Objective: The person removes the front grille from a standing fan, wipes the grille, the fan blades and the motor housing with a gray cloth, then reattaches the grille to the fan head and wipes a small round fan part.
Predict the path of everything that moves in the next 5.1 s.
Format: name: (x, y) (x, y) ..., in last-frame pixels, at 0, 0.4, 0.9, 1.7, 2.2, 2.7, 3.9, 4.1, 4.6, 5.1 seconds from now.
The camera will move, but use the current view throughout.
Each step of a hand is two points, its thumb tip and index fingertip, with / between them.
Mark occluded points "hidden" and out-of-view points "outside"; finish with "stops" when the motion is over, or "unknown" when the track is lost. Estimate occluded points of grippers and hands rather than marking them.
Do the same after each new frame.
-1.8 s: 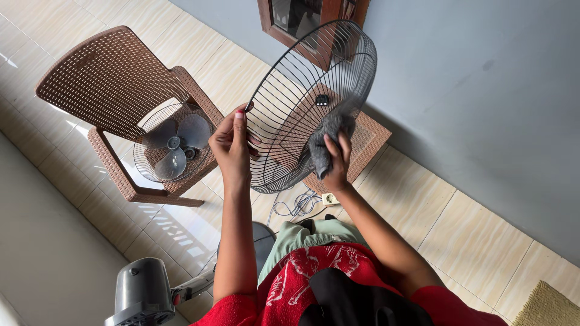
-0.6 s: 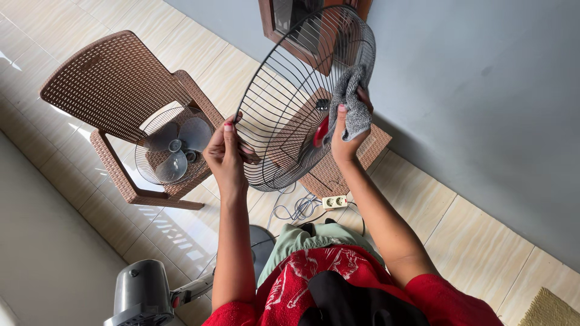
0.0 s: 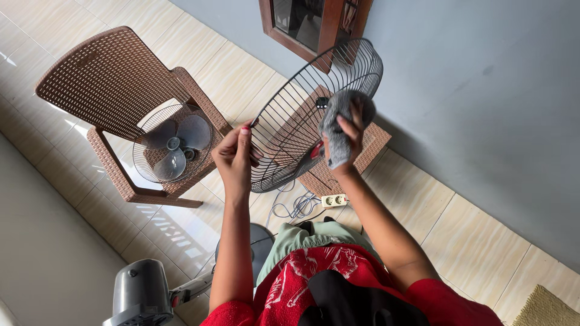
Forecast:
black wire fan grille with red center: (314, 119) (315, 131) (311, 134) (300, 138) (306, 123) (309, 123) (296, 147) (299, 146) (302, 145) (322, 145)
gray cloth: (345, 122) (345, 100) (347, 115) (330, 121) (324, 147) (351, 101) (335, 113) (374, 102) (387, 108) (358, 103)
left hand: (245, 129)/(253, 123) (257, 131)/(265, 126) (266, 133)/(273, 127) (266, 135)/(272, 128) (243, 133)/(251, 128) (238, 135)/(248, 130) (239, 145)/(245, 142) (231, 149)/(238, 145) (221, 140)/(229, 138) (309, 128)/(312, 122)
right hand: (325, 129)/(339, 118) (328, 110)/(341, 97) (328, 124)/(340, 114) (314, 126)/(321, 113) (310, 154)/(318, 146) (338, 103)/(351, 96) (333, 111)/(333, 93) (368, 95)/(371, 83) (378, 92)/(376, 90) (339, 85)/(350, 78)

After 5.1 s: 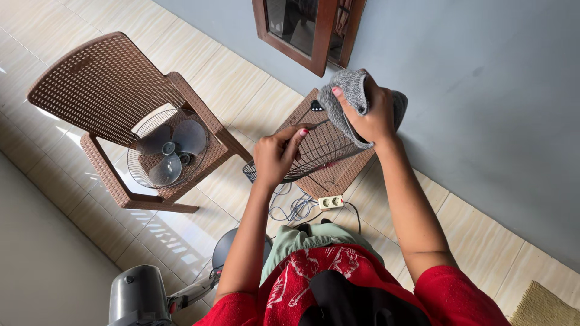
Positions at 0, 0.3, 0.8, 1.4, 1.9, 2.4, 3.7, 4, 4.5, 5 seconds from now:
black wire fan grille with red center: (319, 147) (315, 143) (319, 123) (319, 122) (320, 118) (297, 144) (299, 148) (303, 149) (313, 155) (319, 151)
gray cloth: (353, 104) (338, 108) (329, 156) (351, 117) (348, 137) (319, 123) (373, 110) (384, 106) (351, 120) (339, 121)
left hand: (306, 130)/(309, 124) (287, 122)/(293, 117) (257, 118)/(266, 108) (254, 124)/(264, 116) (245, 130)/(256, 122) (261, 136)/(268, 128) (238, 149)/(246, 147) (227, 154)/(236, 154) (292, 150)/(293, 131) (287, 137)/(297, 132)
right hand: (334, 87)/(344, 80) (322, 121)/(325, 100) (318, 162)/(327, 153) (340, 119)/(350, 106) (342, 132)/(353, 124) (292, 134)/(297, 118) (364, 101)/(371, 90) (382, 91)/(382, 88) (332, 105)/(339, 99) (327, 125)/(334, 108)

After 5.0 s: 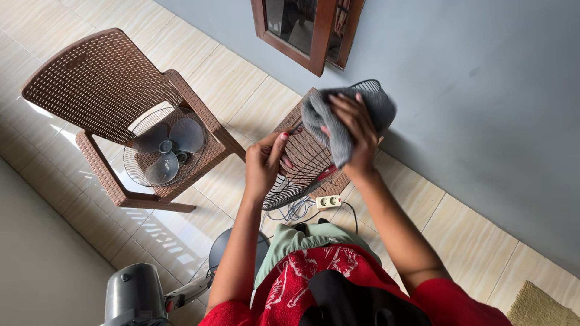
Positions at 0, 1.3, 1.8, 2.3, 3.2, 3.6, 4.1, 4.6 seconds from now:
black wire fan grille with red center: (317, 149) (311, 117) (309, 127) (308, 110) (297, 96) (298, 96) (304, 108) (303, 133)
gray cloth: (337, 120) (334, 146) (357, 68) (334, 137) (332, 122) (349, 105) (348, 108) (347, 82)
left hand: (285, 135)/(295, 131) (232, 130)/(250, 126) (237, 134)/(255, 133) (228, 128)/(247, 126) (208, 132)/(229, 127) (205, 133)/(228, 130) (219, 134)/(238, 135) (235, 137)/(252, 144)
right hand: (325, 124)/(332, 107) (328, 143)/(334, 133) (355, 61)/(367, 40) (325, 138)/(337, 122) (325, 123)/(334, 107) (347, 102)/(361, 85) (344, 104)/(349, 82) (340, 74)/(347, 60)

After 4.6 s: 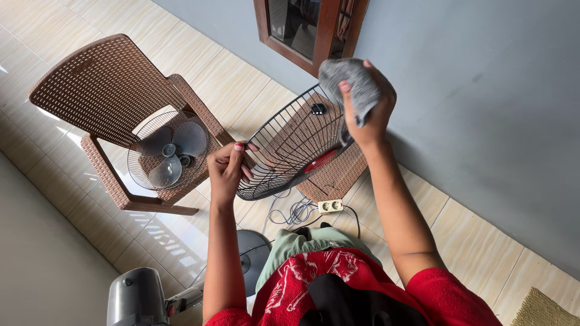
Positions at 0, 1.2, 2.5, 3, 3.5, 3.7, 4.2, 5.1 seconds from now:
black wire fan grille with red center: (306, 139) (302, 157) (321, 129) (312, 101) (314, 114) (313, 107) (315, 106) (318, 98)
gray cloth: (350, 89) (379, 113) (339, 110) (335, 142) (356, 101) (336, 139) (352, 116) (339, 152)
left hand: (238, 142)/(255, 149) (229, 149)/(241, 151) (258, 126)/(265, 119) (228, 118)/(238, 109) (235, 127)/(244, 120) (230, 125)/(240, 118) (237, 127)/(246, 120) (230, 123)/(243, 116)
right hand: (343, 80)/(350, 66) (372, 96)/(371, 96) (320, 127)/(325, 107) (325, 147)/(334, 135) (348, 98)/(355, 80) (324, 141)/(334, 126) (363, 100)/(366, 82) (331, 148)/(349, 127)

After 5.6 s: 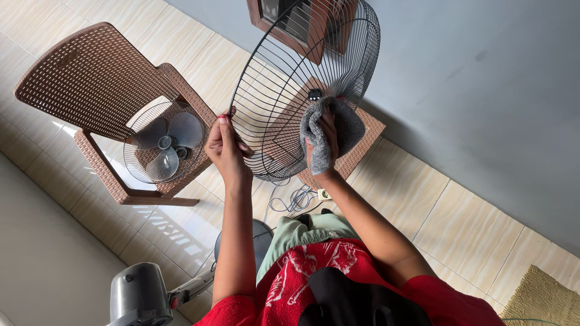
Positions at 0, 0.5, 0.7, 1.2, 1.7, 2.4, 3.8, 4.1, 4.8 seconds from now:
black wire fan grille with red center: (305, 87) (304, 90) (303, 88) (304, 108) (311, 153) (324, 158) (319, 146) (320, 144) (323, 140)
gray cloth: (327, 132) (353, 106) (327, 132) (355, 113) (372, 149) (383, 173) (369, 167) (371, 162) (337, 166)
left hand: (222, 118)/(235, 110) (220, 123)/(233, 114) (220, 123)/(231, 114) (235, 130)/(245, 122) (306, 163)/(305, 155) (328, 191)/(329, 183) (330, 193)/(334, 187) (332, 190)/(333, 177) (316, 199)/(299, 174)
right hand: (307, 133)/(314, 119) (349, 105)/(358, 92) (312, 130)/(319, 111) (351, 100)/(358, 92) (378, 106)/(377, 110) (374, 157)/(383, 149) (360, 159)/(374, 144) (361, 153)/(375, 136) (329, 167)/(331, 149)

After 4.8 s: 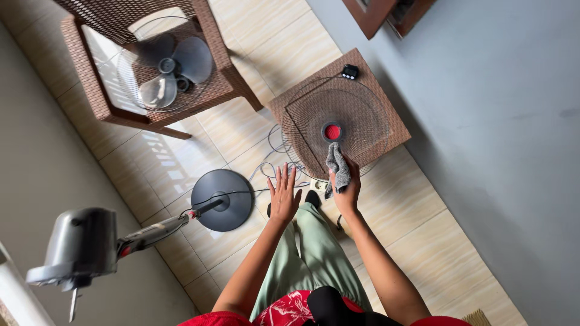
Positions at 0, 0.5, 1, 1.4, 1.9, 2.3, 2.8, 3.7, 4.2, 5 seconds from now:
gray cloth: (337, 167) (281, 162) (228, 140) (225, 125) (220, 98) (191, 75) (198, 73) (195, 70) (223, 73) (300, 131)
small round black fan nut: (182, 83) (182, 83) (182, 83) (182, 83) (182, 83) (182, 83) (181, 80) (177, 74) (200, 67) (276, 122)
left hand: (304, 188)/(295, 157) (256, 186)/(232, 160) (213, 160)/(175, 141) (213, 153)/(173, 136) (203, 121)/(164, 103) (194, 101)/(160, 86) (196, 87)/(172, 76) (169, 69)/(159, 67) (196, 71)/(187, 59) (271, 132)/(271, 116)
right hand: (329, 164)/(339, 146) (283, 164)/(275, 140) (235, 142)/(202, 116) (234, 134)/(200, 104) (226, 105)/(197, 70) (193, 81)/(166, 53) (181, 74)/(160, 70) (187, 68)/(169, 69) (215, 68)/(212, 47) (295, 121)/(296, 102)

